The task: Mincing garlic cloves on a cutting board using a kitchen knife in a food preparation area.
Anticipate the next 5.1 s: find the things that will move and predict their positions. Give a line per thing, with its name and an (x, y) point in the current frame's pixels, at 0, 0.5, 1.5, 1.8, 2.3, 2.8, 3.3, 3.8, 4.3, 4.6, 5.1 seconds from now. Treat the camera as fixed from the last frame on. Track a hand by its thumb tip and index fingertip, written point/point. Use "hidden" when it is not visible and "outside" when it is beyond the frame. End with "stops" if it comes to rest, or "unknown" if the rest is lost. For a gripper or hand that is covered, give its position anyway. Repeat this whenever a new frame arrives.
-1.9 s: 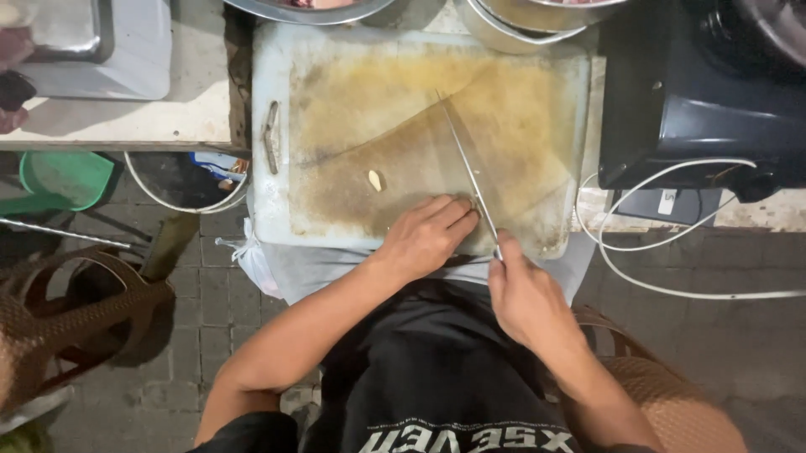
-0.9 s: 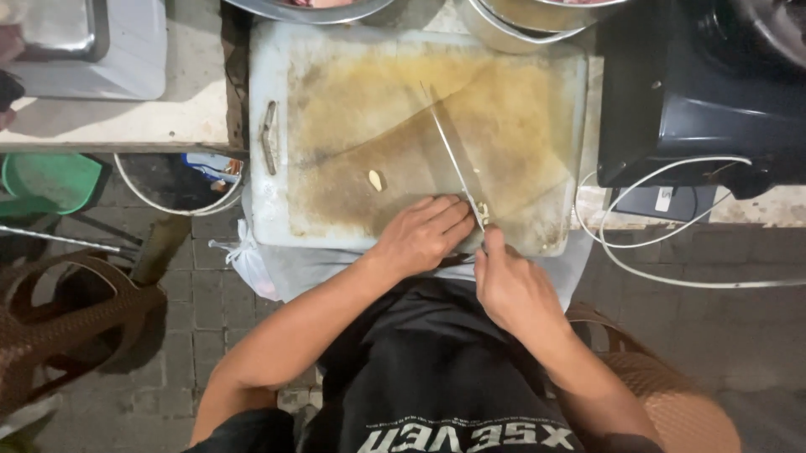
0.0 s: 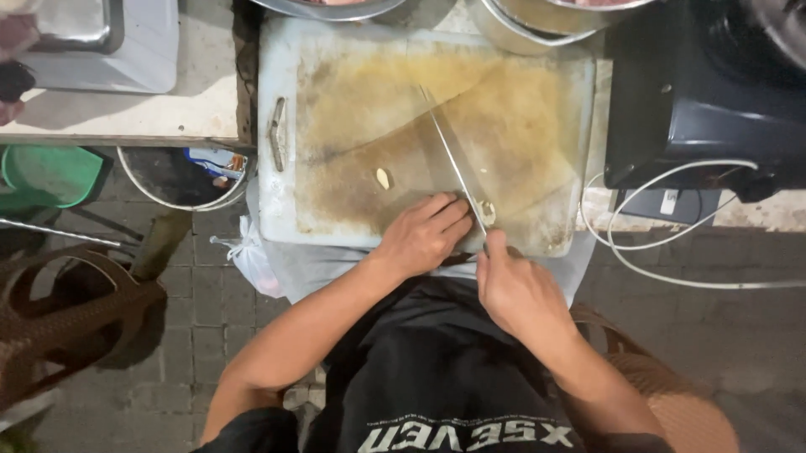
left hand: (467, 229)/(471, 222) (463, 226)/(467, 221) (457, 222)/(456, 220) (456, 221)/(456, 215) (457, 217)/(455, 215) (456, 216)/(450, 220) (459, 221)/(455, 224) (467, 222)/(463, 225) (462, 232)/(464, 234) (462, 232)/(463, 233) (469, 227)/(469, 227)
right hand: (480, 261)/(490, 254) (476, 256)/(486, 256) (466, 263)/(477, 263) (468, 261)/(477, 260) (477, 277)/(486, 275) (465, 267)/(477, 264) (477, 257)/(491, 252) (487, 265)/(499, 262) (473, 262)/(486, 262) (470, 266)/(482, 265) (485, 266)/(497, 263)

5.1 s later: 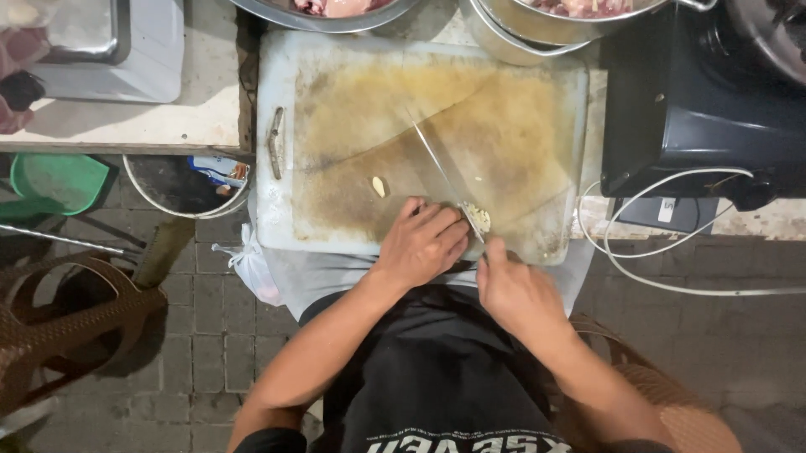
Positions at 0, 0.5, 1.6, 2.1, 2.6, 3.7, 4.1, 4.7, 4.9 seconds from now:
kitchen knife with brown handle: (456, 195) (471, 203) (469, 182) (475, 184) (477, 198) (552, 284) (555, 263) (468, 242) (465, 238)
crushed garlic clove pieces: (477, 218) (479, 225) (475, 220) (475, 220) (475, 220) (478, 215) (480, 213) (486, 135) (489, 103)
left hand: (467, 229)/(467, 230) (466, 230)/(466, 225) outside/(522, 451) unknown
right hand: (483, 269)/(496, 266) (491, 268)/(508, 264) (491, 246)/(506, 242) (492, 248)/(506, 245) (497, 258)/(514, 242) (591, 354)/(611, 336) (575, 328)/(568, 329) (471, 279)/(477, 288) (465, 281)/(465, 289)

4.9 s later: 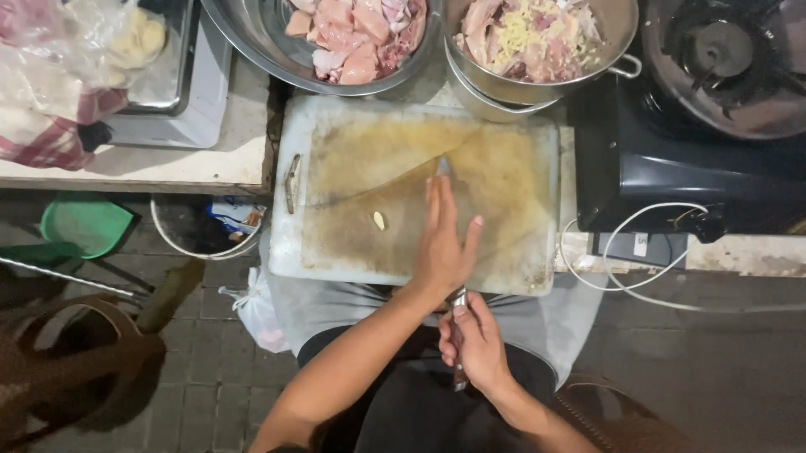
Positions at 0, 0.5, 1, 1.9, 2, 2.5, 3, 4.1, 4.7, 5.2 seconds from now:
kitchen knife with brown handle: (455, 267) (496, 228) (571, 267) (503, 255) (498, 255) (481, 259) (468, 266) (469, 281) (550, 337) (483, 252)
crushed garlic clove pieces: (466, 142) (463, 24) hidden hidden hidden hidden hidden hidden hidden hidden
single peeled garlic clove: (379, 220) (379, 220) (379, 220) (457, 233) hidden hidden hidden (463, 247) (470, 255) (475, 261)
left hand: (475, 217)/(444, 178) outside unknown
right hand: (456, 307)/(455, 315) (500, 311)/(515, 276) (571, 341)/(566, 332) (514, 324)/(518, 296) (513, 321)/(515, 291) (498, 314)/(490, 280) (490, 318)/(484, 282) (495, 334)/(486, 307) (570, 415)/(570, 369) (500, 314)/(501, 284)

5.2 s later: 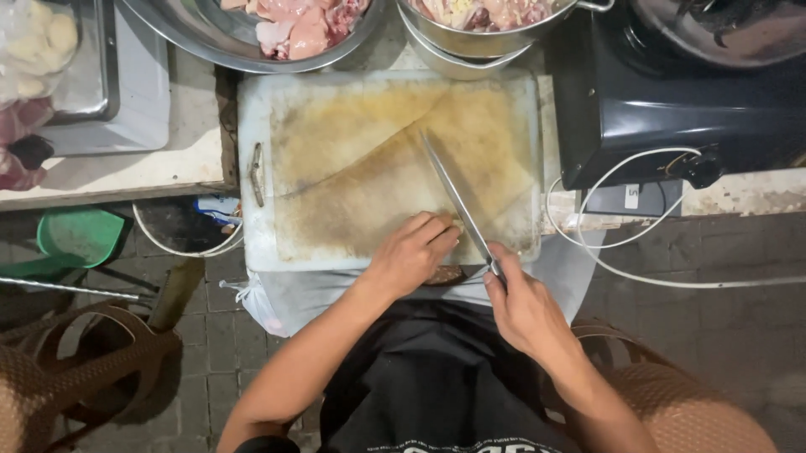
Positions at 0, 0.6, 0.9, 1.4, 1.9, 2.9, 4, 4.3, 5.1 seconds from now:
kitchen knife with brown handle: (466, 216) (458, 214) (450, 204) (439, 195) (439, 201) (436, 210) (423, 200) (419, 199) (482, 241)
single peeled garlic clove: (458, 228) (453, 222) (451, 219) (446, 214) (449, 222) (446, 229) (442, 220) (450, 225) (454, 234)
left hand: (458, 235)/(461, 232) (453, 238)/(458, 234) (450, 236)/(459, 233) (447, 235)/(453, 234) (446, 235)/(449, 234) (437, 236)/(439, 235) (413, 227)/(409, 222) (455, 270)/(469, 231) (448, 208)/(428, 171)
right hand: (489, 279)/(489, 248) (471, 272)/(482, 273) (464, 261)/(477, 266) (456, 254)/(468, 259) (454, 257)/(466, 262) (448, 263)/(461, 269) (445, 265)/(466, 248) (467, 271)/(480, 246) (504, 296)/(495, 291)

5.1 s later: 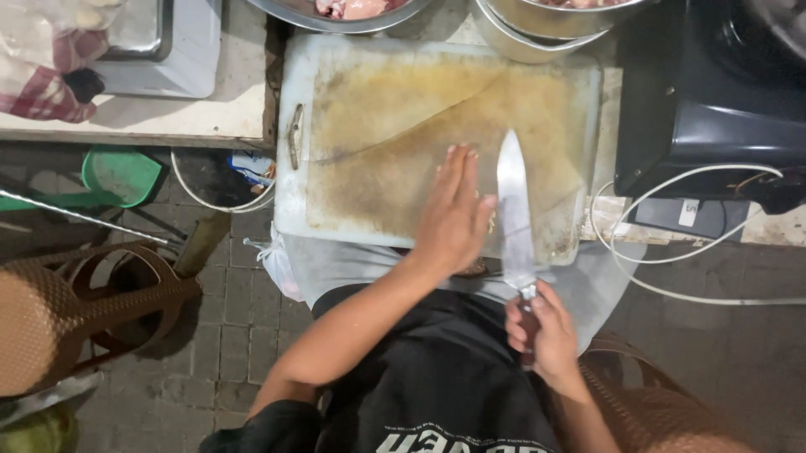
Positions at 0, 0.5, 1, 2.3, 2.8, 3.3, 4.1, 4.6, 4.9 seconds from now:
kitchen knife with brown handle: (516, 237) (466, 204) (592, 211) (515, 160) (506, 156) (457, 97) stops
clear plastic bag: (82, 15) (82, 15) (82, 15) outside (326, 97) (402, 157) (406, 167) (430, 124) (440, 159)
bunch of peeled garlic cloves: (98, 10) (98, 10) (98, 10) outside (354, 123) (415, 162) (414, 175) (443, 138) (446, 140)
left hand: (490, 197)/(474, 155) (472, 163)/(437, 120) outside outside (393, 163)/(375, 50) (415, 209)/(396, 158) (405, 168)/(362, 116) (402, 124)/(407, 98) (418, 183)/(428, 163)
right hand: (531, 297)/(522, 290) (479, 279)/(467, 257) (576, 305)/(572, 278) (545, 217)/(542, 194) (514, 225)/(525, 193) (431, 188)/(429, 162) (428, 177)/(464, 119) (485, 128)/(474, 110) (496, 172)/(463, 132)

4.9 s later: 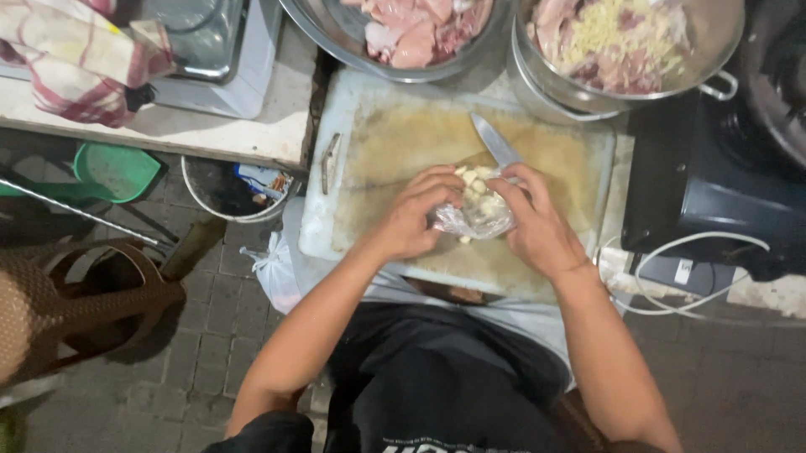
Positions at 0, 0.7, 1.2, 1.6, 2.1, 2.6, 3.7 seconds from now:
clear plastic bag: (474, 208) (479, 223) (483, 225) (488, 214) (484, 209) (487, 197) (469, 167)
bunch of peeled garlic cloves: (476, 189) (477, 208) (481, 213) (482, 210) (469, 225) (466, 234) (466, 234)
left hand: (445, 224)/(459, 208) (440, 212)/(465, 210) (437, 235)/(470, 213) (449, 214)/(465, 195) (450, 207)/(440, 207) (437, 198)/(451, 184) (434, 202)/(438, 172)
right hand: (517, 221)/(493, 183) (530, 225)/(510, 212) (524, 224)/(513, 210) (534, 206)/(522, 200) (529, 204)/(520, 198) (529, 212)/(527, 172) (484, 211)/(491, 190)

